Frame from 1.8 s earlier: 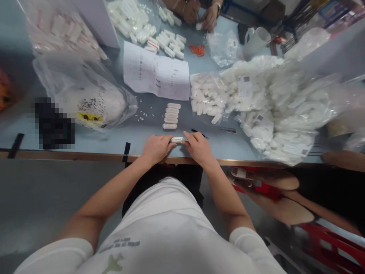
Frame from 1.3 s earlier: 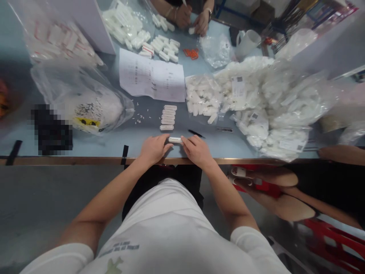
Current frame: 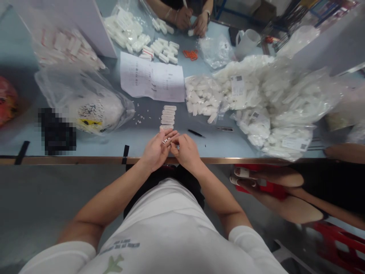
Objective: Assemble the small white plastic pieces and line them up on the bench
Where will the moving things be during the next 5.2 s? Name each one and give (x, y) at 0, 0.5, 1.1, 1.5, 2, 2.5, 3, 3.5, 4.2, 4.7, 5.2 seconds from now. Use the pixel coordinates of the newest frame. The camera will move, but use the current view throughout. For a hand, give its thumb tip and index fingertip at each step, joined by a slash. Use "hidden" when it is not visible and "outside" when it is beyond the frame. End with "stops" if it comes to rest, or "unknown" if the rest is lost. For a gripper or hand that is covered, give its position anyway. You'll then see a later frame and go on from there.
handful of tiny white pins: (165, 141) hidden hidden hidden hidden (158, 138) (164, 139) hidden hidden hidden hidden
left hand: (163, 126)/(173, 130) (166, 135)/(165, 135) (172, 142)/(170, 138) (172, 142)/(170, 138) (172, 142)/(170, 138) (154, 121)/(167, 129) (157, 122)/(171, 130) (164, 130)/(164, 132) (172, 143)/(171, 139) stops
right hand: (173, 143)/(172, 145) (183, 142)/(181, 142) (183, 142)/(181, 144) (183, 145)/(179, 143) (182, 145)/(178, 141) (182, 141)/(176, 137) (168, 145)/(168, 147) (188, 141)/(185, 141) (180, 140)/(179, 139) (181, 140)/(177, 140) (186, 141)/(180, 135)

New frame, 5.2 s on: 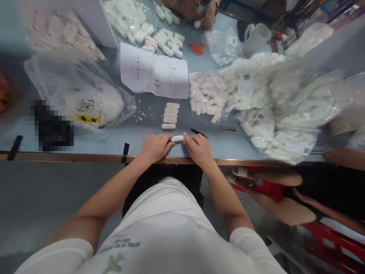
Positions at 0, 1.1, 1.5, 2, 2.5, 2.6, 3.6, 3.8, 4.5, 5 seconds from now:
left hand: (173, 143)/(173, 138) (157, 122)/(174, 129) (162, 125)/(177, 131) (169, 132)/(168, 135) (175, 143)/(172, 137) (175, 143)/(172, 137) (176, 143)/(173, 138) (175, 142)/(173, 138) (157, 121)/(172, 128) (162, 123)/(177, 129)
right hand: (188, 141)/(182, 134) (177, 142)/(173, 141) (173, 143)/(171, 140) (188, 136)/(185, 136) (184, 137)/(181, 138) (184, 137)/(181, 138) (185, 142)/(179, 137) (183, 143)/(178, 139) (176, 142)/(172, 140) (170, 142)/(172, 141)

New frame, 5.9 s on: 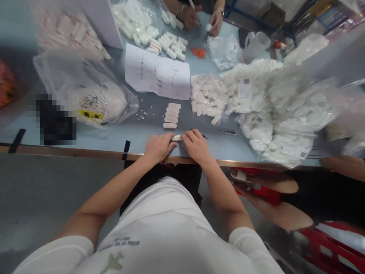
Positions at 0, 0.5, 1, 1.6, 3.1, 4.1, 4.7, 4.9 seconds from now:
left hand: (176, 143)/(172, 137) (175, 142)/(172, 138) (175, 142)/(173, 138) (176, 142)/(173, 137) (163, 122)/(177, 130) (180, 139)/(176, 143) stops
right hand: (184, 139)/(181, 138) (182, 140)/(180, 139) (183, 141)/(179, 138) (186, 140)/(180, 136) (174, 142)/(173, 141) (183, 140)/(179, 139) stops

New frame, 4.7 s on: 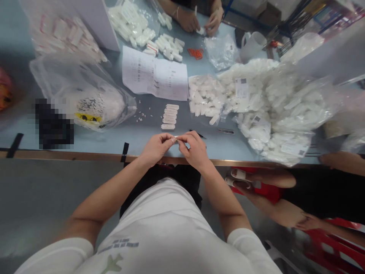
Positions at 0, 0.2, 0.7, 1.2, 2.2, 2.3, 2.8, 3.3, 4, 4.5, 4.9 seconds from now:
left hand: (176, 139)/(173, 144) (177, 139)/(174, 144) (172, 139)/(171, 137) (174, 142)/(171, 137) (174, 141)/(171, 138) (171, 141)/(170, 135) (158, 119)/(172, 127) (161, 124)/(176, 131) (165, 125)/(177, 131) (177, 138)/(176, 144) (176, 138)/(176, 141)
right hand: (180, 140)/(176, 139) (179, 141)/(176, 139) (183, 138)/(180, 139) (180, 138)/(179, 140) (182, 143)/(177, 139) (185, 141)/(179, 136) (175, 141)/(171, 140) (169, 140)/(168, 140) (171, 140)/(170, 141) (178, 139)/(174, 138) (179, 139)/(174, 137)

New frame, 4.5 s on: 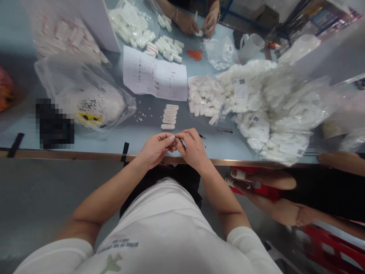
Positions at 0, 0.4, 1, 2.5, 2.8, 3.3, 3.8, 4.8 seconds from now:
left hand: (177, 137)/(175, 143) (176, 137)/(176, 141) (172, 136)/(170, 137) stops

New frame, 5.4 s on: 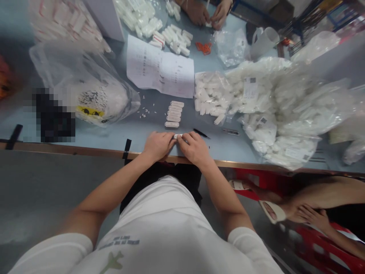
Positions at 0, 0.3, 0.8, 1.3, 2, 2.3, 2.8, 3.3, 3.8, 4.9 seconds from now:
left hand: (176, 140)/(174, 136) (174, 138)/(172, 131) (167, 125)/(178, 134) (170, 132)/(182, 137) (174, 140)/(186, 144) (173, 137)/(178, 140) (181, 143)/(176, 148) (175, 139)/(173, 139) (174, 135)/(174, 137) (171, 137)/(171, 131)
right hand: (181, 142)/(177, 137) (183, 141)/(178, 136) (169, 146)/(169, 142) (169, 148)/(168, 146) (171, 152)/(171, 152) (182, 147)/(179, 147) (181, 145)/(178, 145) (182, 139)/(181, 129) (180, 138)/(179, 134) (180, 139)/(179, 134)

